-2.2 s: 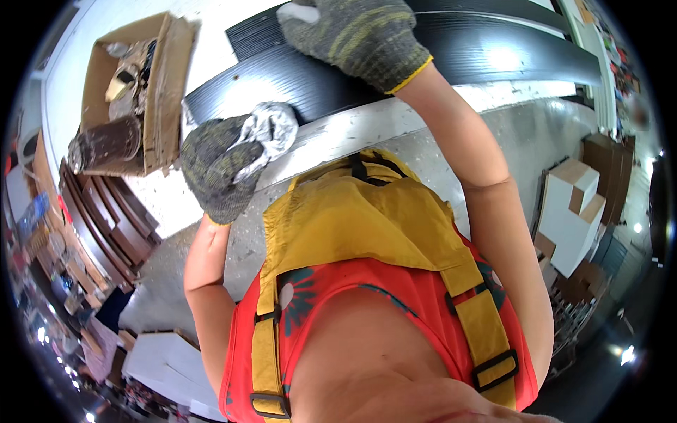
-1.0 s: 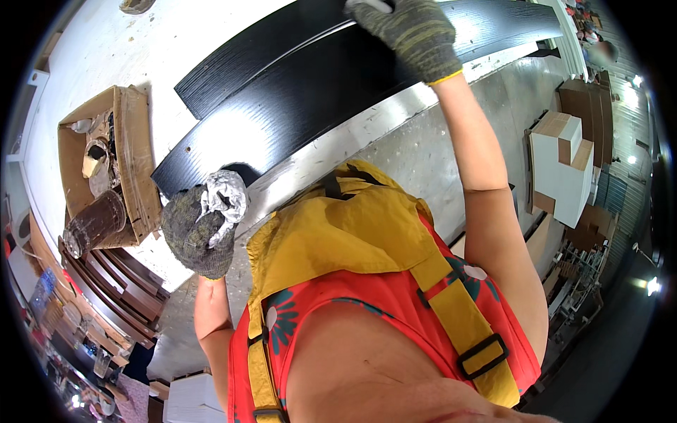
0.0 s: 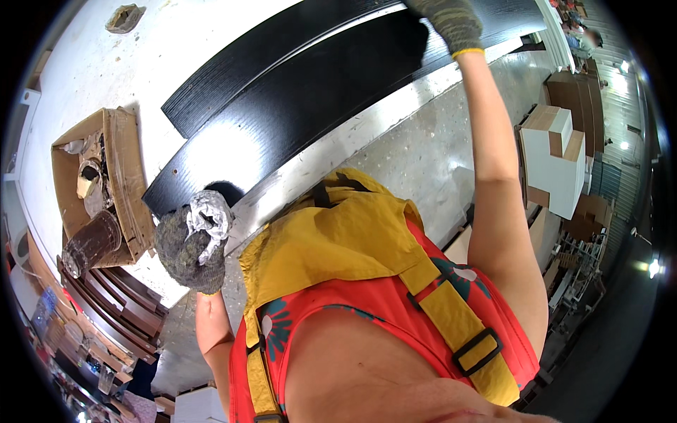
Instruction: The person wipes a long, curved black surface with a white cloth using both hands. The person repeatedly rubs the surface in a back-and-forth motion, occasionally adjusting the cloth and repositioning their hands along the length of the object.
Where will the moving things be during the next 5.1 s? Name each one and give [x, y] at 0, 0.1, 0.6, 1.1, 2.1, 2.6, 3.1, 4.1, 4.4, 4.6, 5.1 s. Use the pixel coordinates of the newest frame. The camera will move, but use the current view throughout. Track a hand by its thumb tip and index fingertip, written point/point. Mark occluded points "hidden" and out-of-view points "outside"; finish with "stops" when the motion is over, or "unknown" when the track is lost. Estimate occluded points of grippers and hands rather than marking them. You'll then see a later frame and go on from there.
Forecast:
crumpled white cloth: hidden hidden hidden [212, 210] [168, 240] [385, 117] [432, 79] [447, 72] [450, 73] [449, 74] [445, 87]
small white sanding block: hidden hidden hidden [282, 41] hidden hidden hidden outside outside outside hidden
right hand: outside outside outside [268, 53]/[282, 48] outside outside outside outside outside outside outside

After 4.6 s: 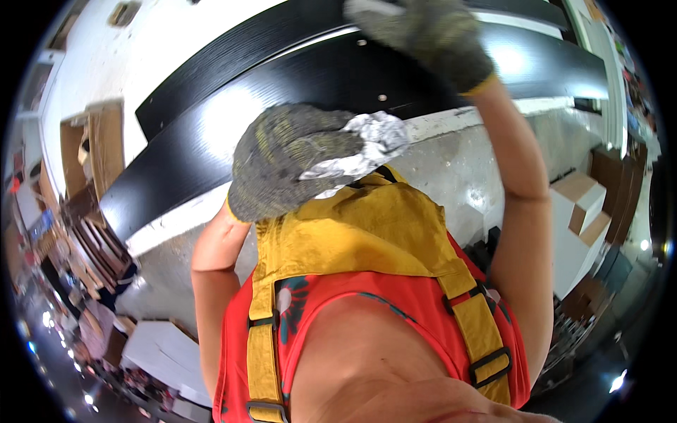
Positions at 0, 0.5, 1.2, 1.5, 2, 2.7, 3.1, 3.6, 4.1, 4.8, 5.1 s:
crumpled white cloth: [370, 143] [366, 158] [325, 131] [419, 101] [477, 95] hidden hidden [534, 88] [552, 97] [561, 90] [561, 89]
small white sanding block: [372, 6] hidden hidden hidden [535, 21] [527, 19] [548, 26] [565, 34] [578, 40] [594, 51] hidden
left hand: [336, 174]/[353, 140] [327, 178]/[340, 145] [318, 154]/[306, 116] [412, 128]/[406, 84] [468, 113]/[469, 78] unknown
right hand: [363, 14]/[377, 15] [490, 10]/[505, 23] [530, 18]/[539, 27] [529, 20]/[534, 24] [537, 28]/[541, 32] [529, 27]/[533, 29] [573, 37]/[577, 43] [588, 43]/[589, 51] [580, 41]/[581, 45] [595, 52]/[595, 56] [610, 63]/[609, 68]

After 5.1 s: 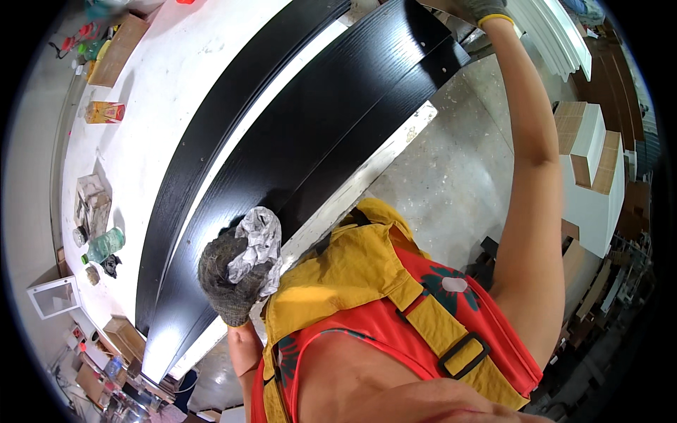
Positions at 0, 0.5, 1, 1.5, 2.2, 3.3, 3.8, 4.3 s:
crumpled white cloth: [259, 243] [251, 242] [246, 239] [247, 237] [226, 258] [228, 323] [234, 326] [239, 330]
small white sanding block: hidden hidden hidden [375, 102] [313, 168] [266, 208] [275, 178] [233, 235]
left hand: [262, 260]/[237, 239] [257, 262]/[233, 240] [251, 259]/[225, 238] [250, 259]/[224, 238] [231, 280]/[200, 261] [222, 339]/[203, 330] [230, 337]/[209, 327] [237, 345]/[213, 335]
right hand: outside outside [474, 19]/[470, 23] [370, 104]/[385, 77] [312, 168]/[323, 141] [260, 211]/[261, 198] [270, 192]/[276, 167] [230, 240]/[226, 225]

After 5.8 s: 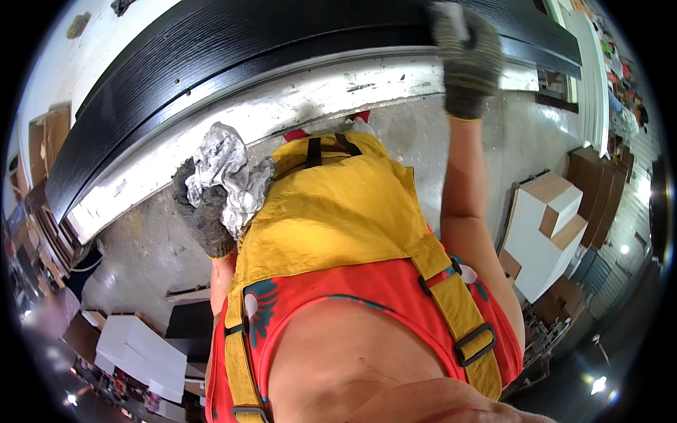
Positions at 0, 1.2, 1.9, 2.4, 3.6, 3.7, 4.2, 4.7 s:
crumpled white cloth: [228, 174] [239, 166] [232, 180] [238, 177] [242, 184] [242, 184] [240, 185] [236, 192]
small white sanding block: [451, 19] [369, 31] [361, 34] [314, 36] [219, 60] [224, 59] [282, 33] [294, 29]
left hand: [214, 186]/[188, 161] [226, 188]/[198, 165] [230, 199]/[205, 177] [232, 193]/[211, 175] [236, 199]/[215, 185] [237, 198]/[215, 184] [231, 199]/[211, 181] [230, 209]/[210, 191]
right hand: [437, 15]/[455, 12] [369, 42]/[368, 13] [352, 47]/[341, 29] [308, 51]/[292, 27] [235, 69]/[214, 49] [234, 72]/[214, 51] [290, 45]/[265, 22] [296, 45]/[274, 16]

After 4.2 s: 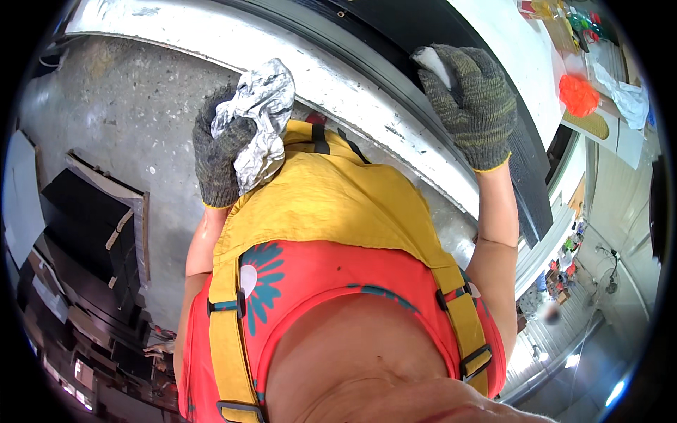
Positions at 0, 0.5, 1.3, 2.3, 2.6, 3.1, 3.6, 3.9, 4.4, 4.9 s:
crumpled white cloth: [260, 116] [251, 118] [251, 115] [160, 67] [159, 68] [157, 69] [158, 65] [151, 58] [317, 17] outside
small white sanding block: [432, 65] [439, 70] [425, 66] outside hidden outside outside [366, 25] hidden hidden
left hand: [245, 120]/[236, 87] [236, 128]/[226, 96] [238, 123]/[223, 93] [147, 70]/[156, 50] [147, 70]/[158, 52] [143, 73]/[150, 60] [145, 67]/[147, 51] [144, 68]/[129, 50] [447, 61]/[457, 38] unknown
right hand: [425, 75]/[434, 47] [427, 79]/[440, 51] [418, 75]/[424, 47] outside unknown

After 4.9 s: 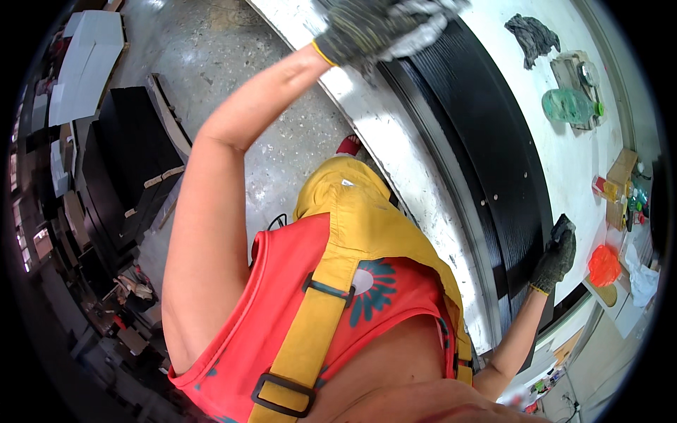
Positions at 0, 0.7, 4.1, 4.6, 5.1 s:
small white sanding block: hidden hidden [377, 4] [393, 23] hidden
left hand: [429, 19]/outside outside unknown
right hand: [569, 233]/[567, 221] [577, 186]/[573, 169] [374, 15]/outside [391, 31]/[389, 6] [568, 130]/[560, 122]

